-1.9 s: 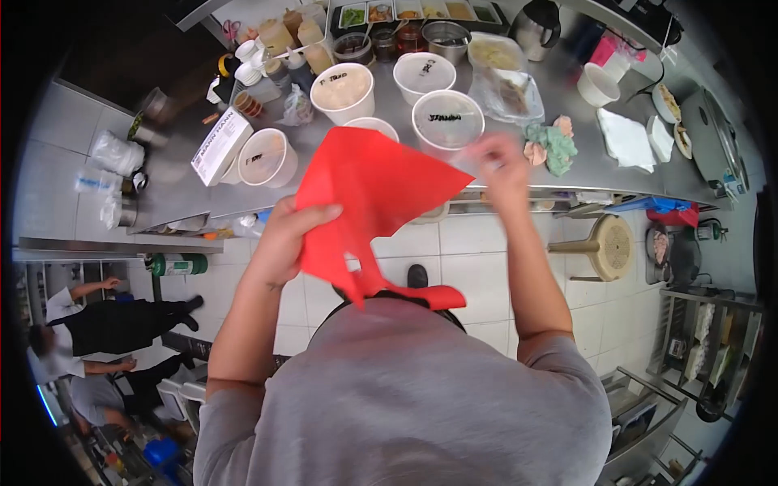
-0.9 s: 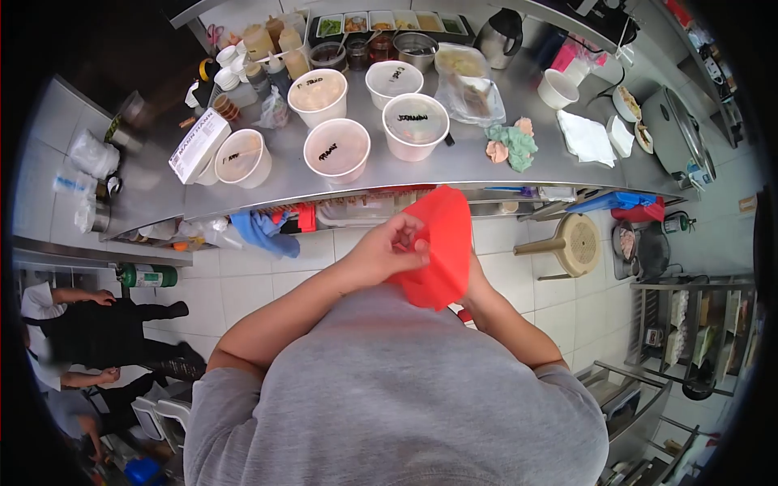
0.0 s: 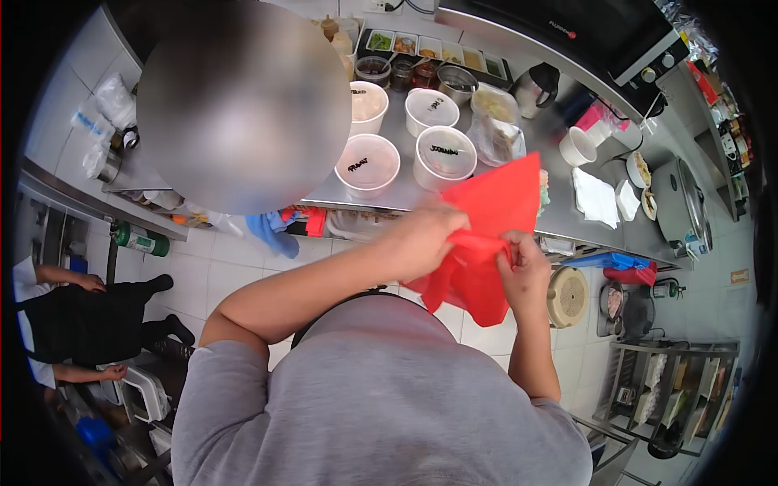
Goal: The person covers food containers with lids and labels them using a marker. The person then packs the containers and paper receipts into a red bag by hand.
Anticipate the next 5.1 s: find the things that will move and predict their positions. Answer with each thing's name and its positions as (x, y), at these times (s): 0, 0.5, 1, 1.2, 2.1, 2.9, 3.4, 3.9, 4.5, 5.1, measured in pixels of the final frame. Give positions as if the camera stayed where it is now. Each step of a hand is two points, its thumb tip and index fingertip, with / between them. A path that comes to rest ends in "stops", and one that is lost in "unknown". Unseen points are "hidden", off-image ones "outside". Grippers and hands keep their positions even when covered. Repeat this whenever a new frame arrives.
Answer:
red carrier bag: (486, 237) (476, 241) (451, 187) (402, 187) (369, 204) (334, 236) (343, 245) (404, 196) (457, 234) (475, 201)
white lidded tub with black writing: (445, 157) (445, 157) (445, 157) (445, 157) (445, 157) (441, 161) (442, 183) (469, 202) (499, 223) (485, 216)
left hand: (453, 244)/(461, 230) (403, 210)/(411, 196) (324, 254)/(328, 208) (265, 219)/(269, 197) (234, 267)/(241, 205) (271, 260)/(274, 236) (302, 256)/(302, 238) (499, 309)/(517, 282) (421, 212)/(431, 166) (468, 264)/(475, 226)
right hand: (507, 262)/(509, 239) (519, 262)/(513, 227) (508, 199)/(488, 172) (467, 217)/(448, 177) (453, 207)/(456, 175) (458, 175)/(448, 171) (475, 222)/(455, 199) (446, 246)/(434, 235) (521, 241)/(512, 228) (483, 196)/(474, 179)

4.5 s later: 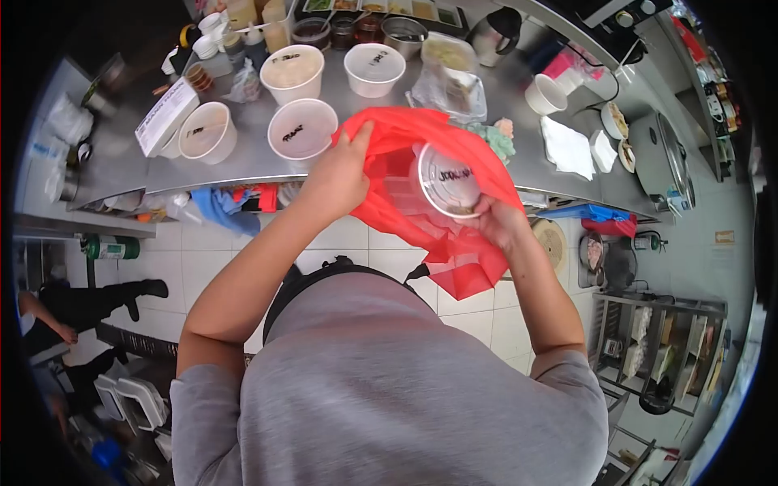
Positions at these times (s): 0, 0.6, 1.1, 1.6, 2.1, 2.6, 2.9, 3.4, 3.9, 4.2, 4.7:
red carrier bag: (407, 194) (427, 157) (419, 198) (389, 185) (364, 170) (367, 135) (366, 132) (366, 132) (366, 132) (394, 128) (289, 84)
white lidded tub with black writing: (451, 180) (432, 172) (416, 165) (378, 136) (375, 140) (372, 105) (372, 105) (372, 105) (372, 105) hidden hidden
lidded tub of pinkish food: (303, 131) (303, 131) (303, 131) (303, 131) (303, 131) (303, 131) (303, 131) (303, 131) (295, 124) (275, 92) (323, 113)
left hand: (356, 176)/(362, 123) (413, 232)/(420, 186) (380, 139)/(405, 145) (308, 175)/(349, 177) (303, 165)/(317, 161) (234, 173)/(241, 172) (156, 153)/(162, 162) (141, 142)/(142, 150) (214, 170)/(223, 167) (295, 178)/(310, 181) (197, 88)/(234, 72)
right hand: (478, 198)/(467, 184) (433, 150)/(422, 133) (419, 184)/(409, 163) (389, 157)/(381, 156) (380, 165)/(391, 159) (291, 170)/(298, 162) (256, 189)/(266, 188) (208, 136)/(219, 143) (282, 146)/(288, 143) (285, 114)/(278, 114) (344, 131)/(333, 131)

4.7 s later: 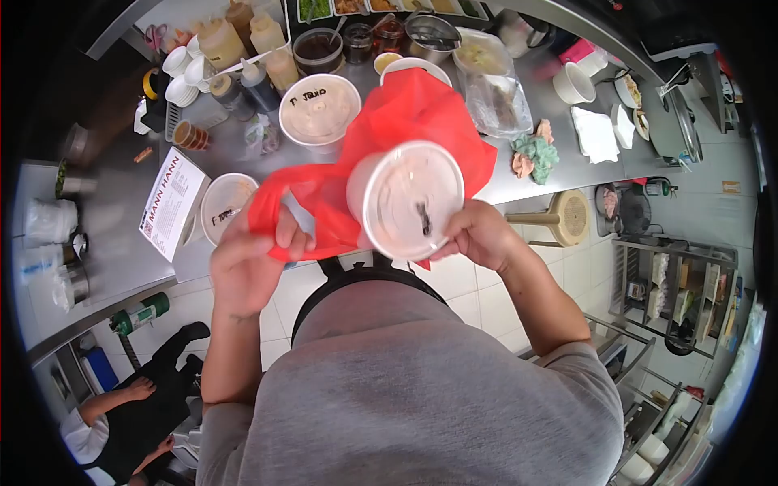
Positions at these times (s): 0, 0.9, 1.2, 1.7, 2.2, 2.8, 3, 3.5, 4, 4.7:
red carrier bag: (365, 176) (377, 212) (377, 184) (385, 178) (392, 166) (358, 118) (402, 175) (412, 190) (397, 169) (393, 159)
lidded tub of pinkish food: (410, 199) (431, 165) stops
left hand: (261, 247)/(293, 189) (291, 290)/(302, 198) (273, 194)/(254, 141) (290, 114)/(283, 54) (370, 97)/(369, 71) (467, 109)/(479, 85) (416, 212)/(411, 201) (444, 193)/(441, 173) (394, 174)/(391, 156) (328, 217)/(318, 173)
right hand: (449, 229)/(425, 216) (488, 152)/(479, 129) (559, 121)/(547, 117) (381, 126)/(371, 138) (405, 141)/(385, 141) (413, 133)/(389, 127) (434, 131)/(410, 128) (452, 134)/(422, 126) (439, 127)/(418, 115) (334, 71)/(339, 65)

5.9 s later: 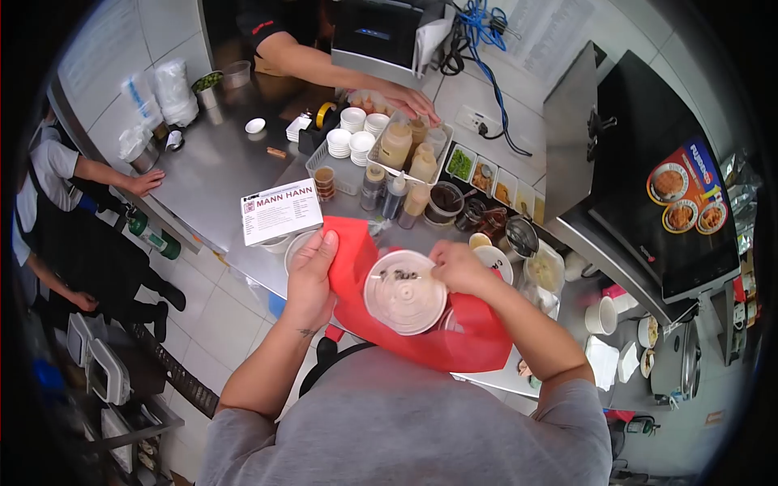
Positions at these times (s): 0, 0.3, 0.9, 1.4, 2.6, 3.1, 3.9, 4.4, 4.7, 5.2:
metal spoon: hidden hidden hidden hidden (483, 170) (446, 167) (250, 119) (274, 114) (315, 134) (479, 173)
left hand: (331, 235)/(351, 227) (382, 339)/(402, 317) (328, 338)/(327, 342) (309, 334)/(307, 342) (326, 335)/(325, 340) (300, 297)/(305, 302) (181, 284)/(187, 284) (195, 253)/(201, 254) (210, 237)/(217, 237) (231, 240)/(238, 241)
right hand: (435, 270)/(433, 263) (411, 312)/(408, 303) (448, 215)/(454, 220) (451, 179)/(455, 172) (483, 167)/(482, 169) (455, 164)/(453, 163) (257, 124)/(258, 126) (286, 115)/(284, 116) (334, 145)/(335, 146) (481, 175)/(483, 179)

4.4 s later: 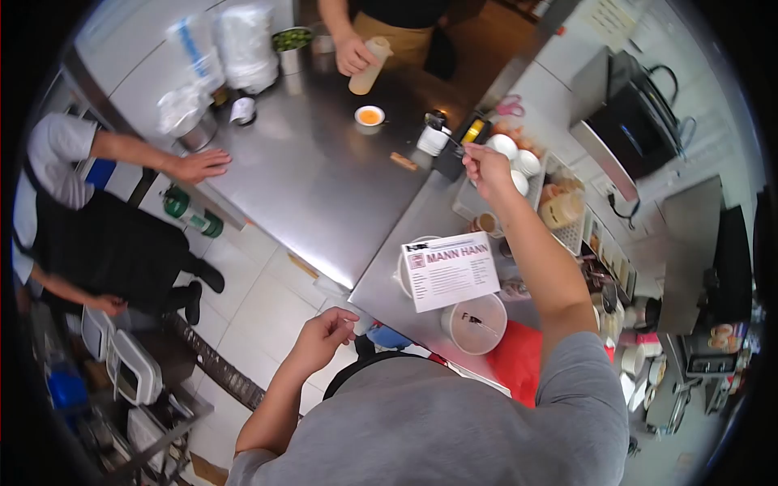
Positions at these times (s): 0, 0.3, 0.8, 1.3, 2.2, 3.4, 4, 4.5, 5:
red carrier bag: (517, 360) (517, 360) (517, 360) (517, 360) (517, 360) (517, 360) (517, 360) (517, 360) (549, 352)
small lidded tub of tofu: (475, 323) (475, 323) (475, 323) (475, 323) (475, 323) (475, 323) (472, 321) (573, 373) (650, 391)
metal spoon: (450, 136) (534, 210) (608, 250) (600, 239) (411, 122) (595, 234) hidden hidden hidden
left hand: (350, 325)/(355, 322) (386, 312)/(391, 309) (428, 325)/(430, 322) (432, 336)/(434, 331) (355, 327)/(358, 321) (513, 374)/(513, 363) (464, 347)/(456, 323) (569, 416)/(575, 376) (584, 419)/(597, 403)
right hand: (470, 147)/(464, 145) (561, 239)/(554, 234) (610, 254)/(609, 255) (604, 244)/(601, 245) (424, 129)/(422, 129) (596, 237)/(598, 244) (652, 391)/(652, 379) (622, 418)/(628, 387) (653, 413)/(655, 388)

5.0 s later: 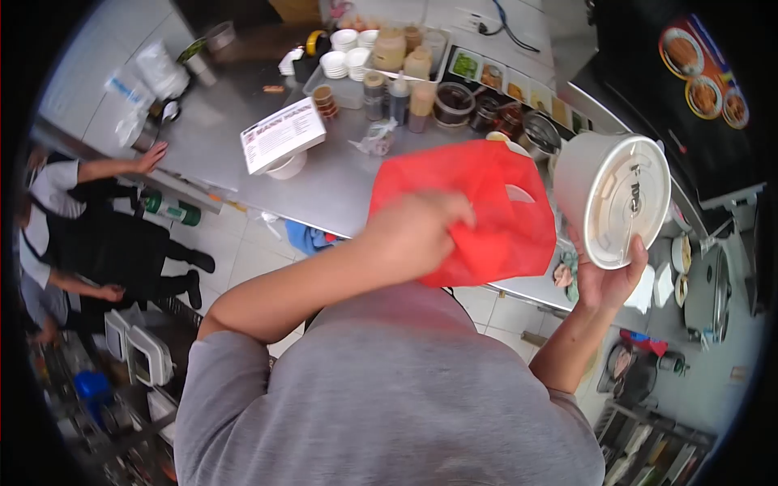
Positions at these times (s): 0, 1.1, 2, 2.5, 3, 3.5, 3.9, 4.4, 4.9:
red carrier bag: (474, 213) (364, 214) (410, 187) (390, 175) (361, 226) (327, 216) (367, 182) stops
small lidded tub of tofu: (614, 198) hidden hidden hidden (331, 189) (331, 189) hidden hidden hidden
white Mann Hann box with tub: (283, 136) (283, 136) (283, 136) (283, 136) (283, 136) (275, 137) (268, 138) (232, 110) outside
left hand: (452, 243)/(466, 210) (226, 123)/(216, 75) unknown
right hand: (641, 239)/(629, 199) (453, 259)/(450, 232) (717, 266)/(740, 249) unknown

